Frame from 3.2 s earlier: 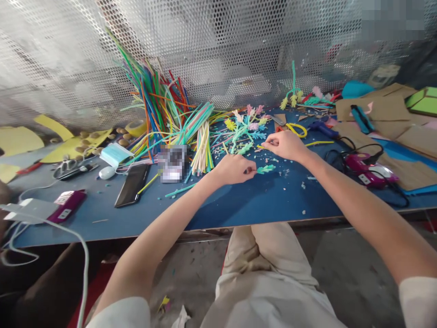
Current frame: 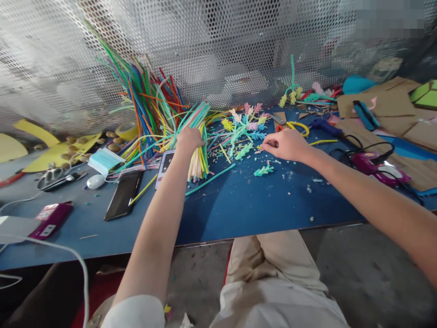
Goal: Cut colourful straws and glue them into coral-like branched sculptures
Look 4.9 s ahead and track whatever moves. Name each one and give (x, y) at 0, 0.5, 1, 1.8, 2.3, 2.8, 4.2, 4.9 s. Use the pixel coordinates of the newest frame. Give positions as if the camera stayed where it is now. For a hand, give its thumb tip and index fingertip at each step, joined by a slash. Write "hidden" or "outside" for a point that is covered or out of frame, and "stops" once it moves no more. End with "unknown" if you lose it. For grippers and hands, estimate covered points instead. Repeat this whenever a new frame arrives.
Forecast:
red and yellow scissors: (290, 127) (290, 127) (290, 127) (290, 127) (290, 127) (290, 127) (288, 125) (264, 150)
long green pipe cleaner: hidden hidden (251, 85) (328, 108) (306, 132) (279, 151) (220, 205) (227, 199)
right hand: (262, 146)/(265, 149) (217, 136)/(212, 136) (259, 97)/(266, 100) (262, 144)/(262, 138) (319, 91)/(286, 101) (323, 135)/(317, 136) (286, 130)/(295, 113) (257, 166)/(268, 152)

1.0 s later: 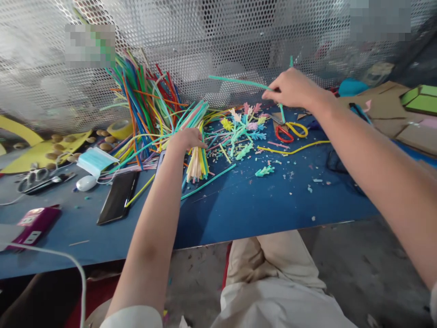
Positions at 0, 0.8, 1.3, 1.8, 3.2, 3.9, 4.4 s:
red and yellow scissors: (285, 128) (285, 128) (285, 128) (285, 128) (288, 126) (267, 151) (262, 158)
long green pipe cleaner: (254, 85) (334, 109) (310, 133) (282, 151) (222, 207) (231, 200) (231, 207)
left hand: (211, 150)/(202, 141) (259, 162)/(259, 169) (252, 161)/(250, 173) (241, 171)/(241, 175) (243, 160)/(242, 158) (231, 146)/(234, 148) (237, 151)/(238, 157)
right hand: (261, 97)/(268, 101) (267, 145)/(266, 139) (325, 93)/(290, 102) (325, 136)/(319, 137) (285, 131)/(294, 114) (259, 167)/(271, 153) (255, 177)/(267, 164)

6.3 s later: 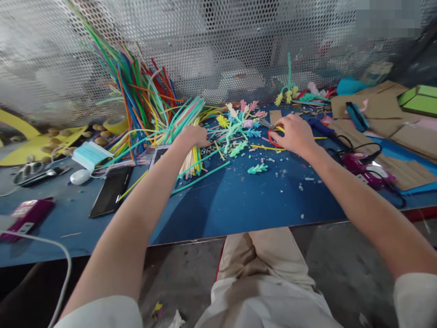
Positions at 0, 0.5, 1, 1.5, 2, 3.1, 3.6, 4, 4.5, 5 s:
green leaf-shaped coral sprig: (257, 169) (257, 169) (257, 169) (256, 169) (246, 155) (241, 152) (246, 163) stops
blue hot glue gun: (320, 126) (320, 126) (320, 126) (320, 126) (320, 126) (320, 126) (320, 126) (325, 101) (333, 54) (268, 142)
short green pipe cleaner snippet: hidden hidden hidden hidden hidden (259, 168) (262, 177) (262, 177) (244, 163) (224, 146)
left hand: (210, 145)/(203, 142) (207, 133)/(206, 130) (255, 142)/(254, 132) (242, 170)/(240, 171) (233, 162)/(234, 158) (230, 160)/(231, 161) (233, 167)/(235, 166) (261, 180)/(256, 174) (263, 174)/(259, 173) (226, 148)/(224, 148)
right hand: (272, 133)/(275, 128) (256, 143)/(259, 145) (261, 138)/(256, 140) (272, 144)/(265, 144) (263, 144)/(260, 145) (263, 165)/(262, 168) unknown

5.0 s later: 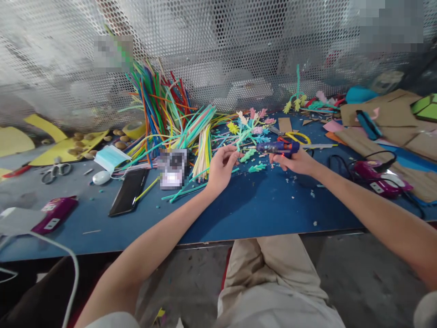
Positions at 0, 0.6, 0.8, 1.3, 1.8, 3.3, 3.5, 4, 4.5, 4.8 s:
blue hot glue gun: (281, 148) (289, 154) (289, 154) (288, 155) (289, 145) (307, 141) stops
short green pipe cleaner snippet: (237, 150) (247, 157) (249, 159) (251, 160) (251, 162) (259, 164) (260, 162) (272, 148) stops
left hand: (239, 152)/(237, 152) (248, 158)/(246, 164) (249, 160)/(247, 165) (250, 161)/(248, 166) (251, 162)/(249, 166) (260, 165)/(259, 169) (260, 165)/(260, 169) (249, 166)/(249, 168) (248, 173)/(248, 168) (249, 173)/(248, 170)
right hand: (272, 157)/(273, 162) (281, 154)/(279, 167) (282, 153)/(282, 168) (282, 155)/(287, 169) (276, 147)/(284, 154) (260, 167)/(260, 167) (261, 165)/(261, 166) (273, 150)/(274, 149) (278, 148)/(276, 149) (276, 151)/(272, 150)

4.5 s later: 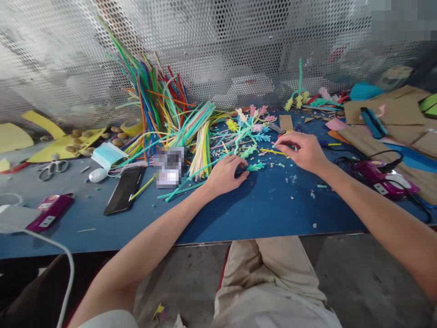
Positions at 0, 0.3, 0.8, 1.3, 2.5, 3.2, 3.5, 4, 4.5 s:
green leaf-shaped coral sprig: (256, 167) (256, 167) (262, 164) (269, 165) (257, 159) stops
short green pipe cleaner snippet: (274, 145) (272, 145) (272, 149) (278, 142) (267, 156) hidden hidden hidden hidden
left hand: (246, 173)/(246, 168) (248, 172)/(247, 170) (250, 168)/(248, 168) (250, 172)/(253, 170) (244, 164)/(245, 163) stops
right hand: (277, 147)/(275, 148) (275, 150)/(272, 149) (276, 150)/(273, 151) (282, 143)/(280, 144) (272, 158)/(268, 160) (274, 156)/(271, 157) (273, 157)/(270, 161) (272, 159)/(273, 154) (271, 156)/(271, 158)

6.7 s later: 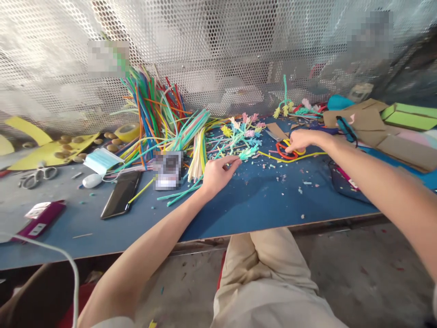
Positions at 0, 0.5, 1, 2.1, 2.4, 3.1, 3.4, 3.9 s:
red and yellow scissors: (285, 146) (279, 129) (274, 149) (278, 152) (279, 153) (283, 131) (285, 141) (286, 138)
green leaf-shaped coral sprig: (249, 153) (241, 152) (243, 149) (247, 152) (247, 152) (249, 153) (252, 157) (255, 160)
right hand: (288, 151)/(297, 150) (274, 139)/(281, 142) (268, 163)/(274, 158) (270, 165)/(279, 159) (269, 166)/(284, 159) (279, 142)/(287, 141) (280, 140)/(277, 140) (267, 157)/(264, 157)

